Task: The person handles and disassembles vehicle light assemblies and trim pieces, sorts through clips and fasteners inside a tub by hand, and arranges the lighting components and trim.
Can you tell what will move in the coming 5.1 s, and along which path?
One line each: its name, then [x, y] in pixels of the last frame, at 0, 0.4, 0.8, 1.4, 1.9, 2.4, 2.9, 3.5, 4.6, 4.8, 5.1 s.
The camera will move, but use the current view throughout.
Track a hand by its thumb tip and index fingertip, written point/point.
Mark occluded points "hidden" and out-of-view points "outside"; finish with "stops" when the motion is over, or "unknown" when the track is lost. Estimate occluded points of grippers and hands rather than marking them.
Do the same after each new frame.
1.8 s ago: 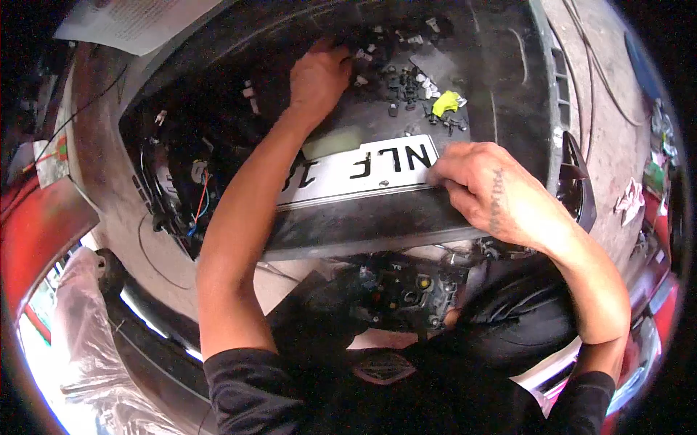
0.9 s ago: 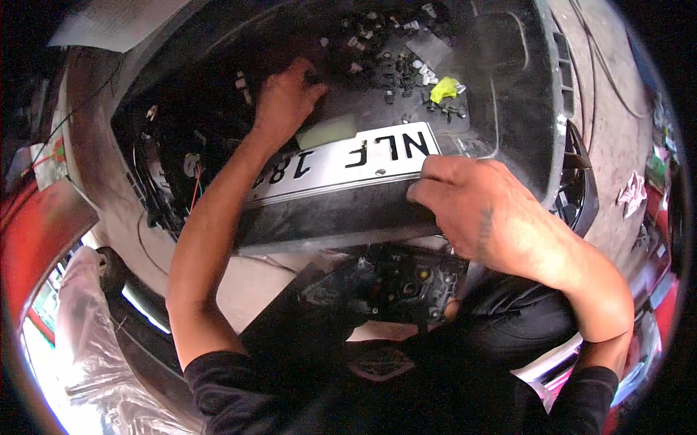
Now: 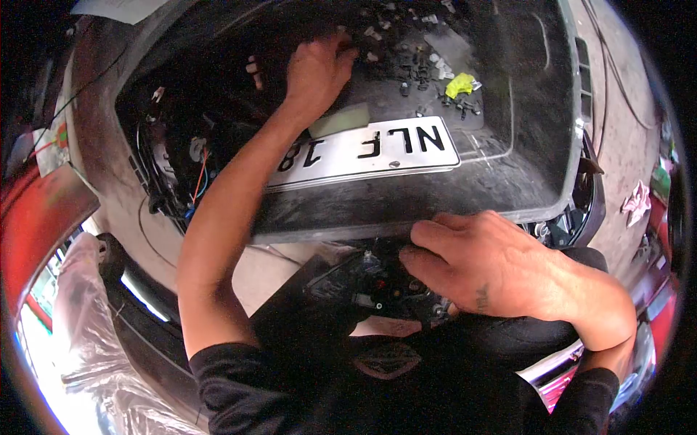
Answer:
crumpled neon yellow scrap: [461, 85] [461, 85] [461, 85] [461, 85] [461, 85] [461, 85] [461, 85] [461, 85] [487, 72] [496, 70] [496, 70]
left hand: [351, 56]/[346, 47] [365, 42]/[362, 32] [391, 86]/[415, 67] [383, 65]/[395, 46] [418, 54]/[413, 44] [392, 21]/[388, 14] [400, 57]/[425, 40] [405, 78]/[416, 71] [424, 78]/[452, 64] [407, 76]/[423, 63] [444, 110]/[467, 104]
right hand: [439, 282]/[425, 257] [428, 267]/[437, 255] [428, 262]/[433, 252] [429, 262]/[438, 249] [429, 260]/[436, 250] [433, 267]/[444, 256] [434, 261]/[447, 254] [438, 270]/[447, 255] [434, 255]/[443, 254] [433, 254]/[443, 253] [437, 268]/[445, 255]

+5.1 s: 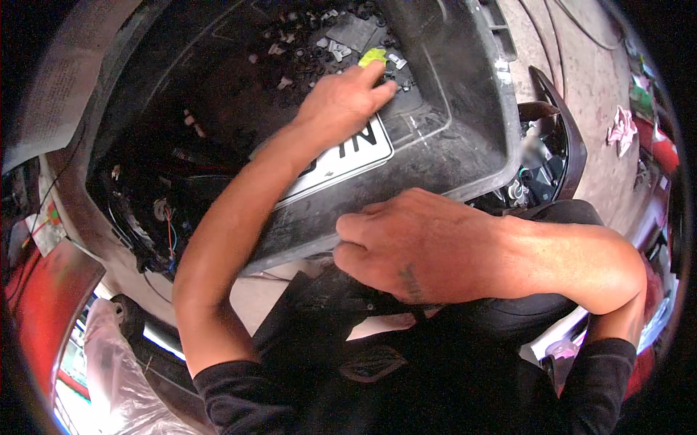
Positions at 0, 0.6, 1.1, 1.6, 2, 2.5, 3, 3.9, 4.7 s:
small dark fastener clip: hidden hidden hidden hidden hidden [363, 24] [387, 34] [364, 35] [355, 75]
left hand: [370, 102]/[391, 87] [360, 60]/[375, 35] [360, 27]/[369, 8] [363, 13]/[355, 4] [377, 14]/[367, 6] [358, 27]/[362, 25] [391, 45]/[385, 30] [365, 38]/[365, 39] [342, 78]/[351, 89]
right hand: [371, 273]/[380, 258] [367, 274]/[375, 261] [355, 273]/[373, 260] [367, 270]/[367, 255] [372, 270]/[368, 257] [377, 259]/[368, 245] [381, 258]/[372, 244] [379, 251]/[374, 241] [374, 84]/[360, 66]

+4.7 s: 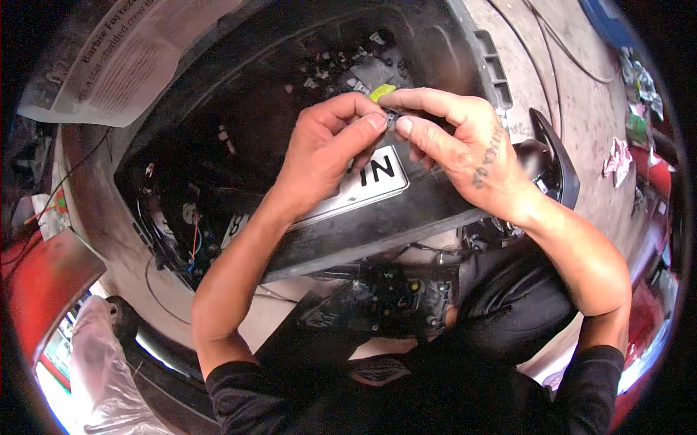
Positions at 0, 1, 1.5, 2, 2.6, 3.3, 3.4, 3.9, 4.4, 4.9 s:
left hand: [380, 119]/[385, 128] [379, 119]/[381, 120] [375, 115]/[379, 128] [371, 118]/[371, 128] [385, 81]/[384, 94] [375, 95]/[376, 96] [372, 101]/[373, 100] [379, 105]/[374, 105] [383, 80]/[374, 71] [368, 73]/[363, 73]
right hand: [406, 126]/[394, 111] [405, 114]/[403, 146] [397, 134]/[405, 151] [406, 184]/[406, 182] [405, 210]/[402, 205] [411, 207]/[404, 201] [412, 204]/[405, 199] [413, 201]/[406, 198] [415, 197]/[408, 196] [419, 183]/[410, 178]

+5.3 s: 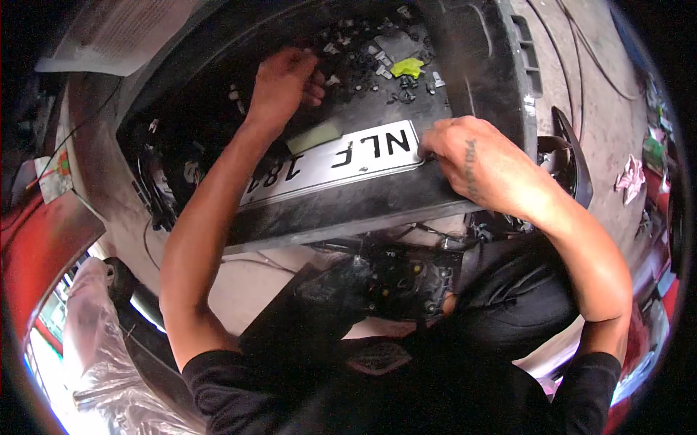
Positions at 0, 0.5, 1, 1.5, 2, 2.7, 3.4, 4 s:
pale green rectangular pad: [315, 136] [315, 136] [315, 136] [310, 137] [346, 126] [353, 123] [346, 134] [334, 110]
left hand: [315, 57]/[320, 65] [356, 65]/[351, 67] [294, 73]/[291, 65] [293, 112]/[289, 102] [295, 107]/[296, 96] [340, 130]/[335, 127] [333, 156]/[331, 152] [322, 143]/[328, 133]

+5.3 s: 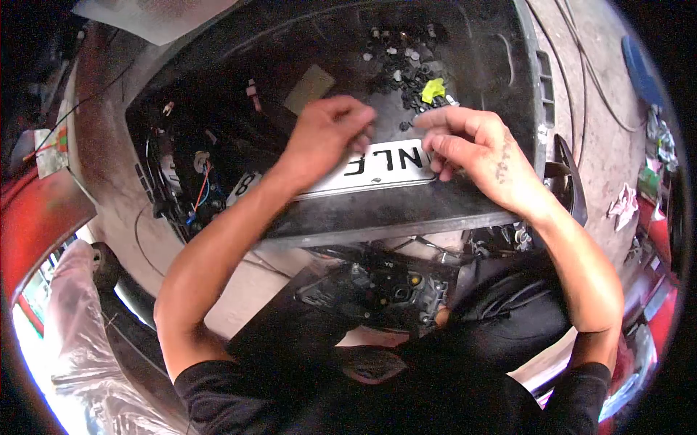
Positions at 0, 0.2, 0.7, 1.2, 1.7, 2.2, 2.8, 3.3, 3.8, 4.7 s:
black light housing with orange and blue wires: [182, 169] [182, 169] [182, 169] [175, 172] [179, 164] [158, 166] [117, 228] [134, 220] [126, 214] [180, 191]
black light housing with white sticker and wires: hidden hidden hidden [224, 147] [227, 126] [212, 149] [288, 120] [252, 136] [229, 148] [224, 161]
left hand: [371, 119]/[370, 123] [424, 138]/[421, 162] [204, 226]/[180, 200] [188, 224]/[138, 209] [195, 217]/[151, 205] [179, 219]/[136, 208] [121, 258]/[113, 242] [130, 252]/[121, 232] [136, 253]/[121, 233] [163, 243]/[152, 213]
right hand: [438, 147]/[423, 132] [419, 162]/[410, 139] [432, 92]/[408, 73] [241, 163]/[241, 111] [235, 151]/[252, 99] [219, 155]/[234, 125] [330, 78]/[331, 83] [293, 108]/[293, 110] [253, 162]/[256, 120] [229, 161]/[239, 120]

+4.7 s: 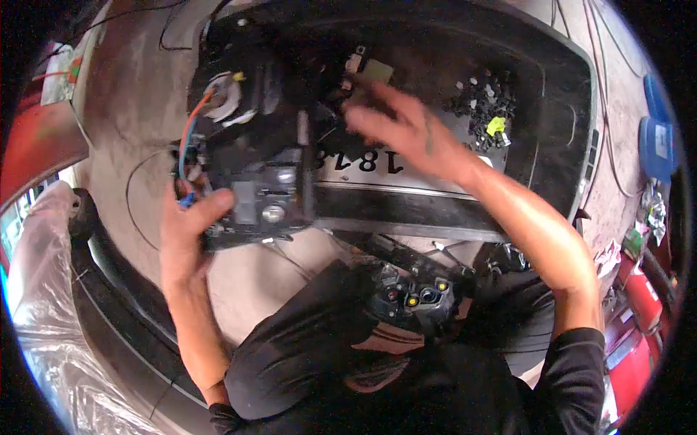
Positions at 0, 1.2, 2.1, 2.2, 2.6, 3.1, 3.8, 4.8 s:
black light housing with orange and blue wires: [246, 139] [360, 97] [358, 91] stops
large tail light assembly with yellow pins: [408, 286] [408, 286] [410, 287] [409, 286] [418, 288] [425, 291] [432, 358] [228, 142]
left hand: [232, 192]/[211, 152] [394, 296]/[413, 275] [383, 304]/[397, 293] [380, 310]/[394, 298] [373, 311]/[399, 301] [410, 328]/[433, 295] outside [213, 190]/[241, 163]
right hand: [356, 122]/[355, 87] [426, 89]/[427, 49] [459, 293]/[449, 271] [456, 291]/[446, 267] [457, 289]/[444, 261] [456, 278]/[447, 276] [570, 296]/[544, 273] [425, 352]/[417, 333]

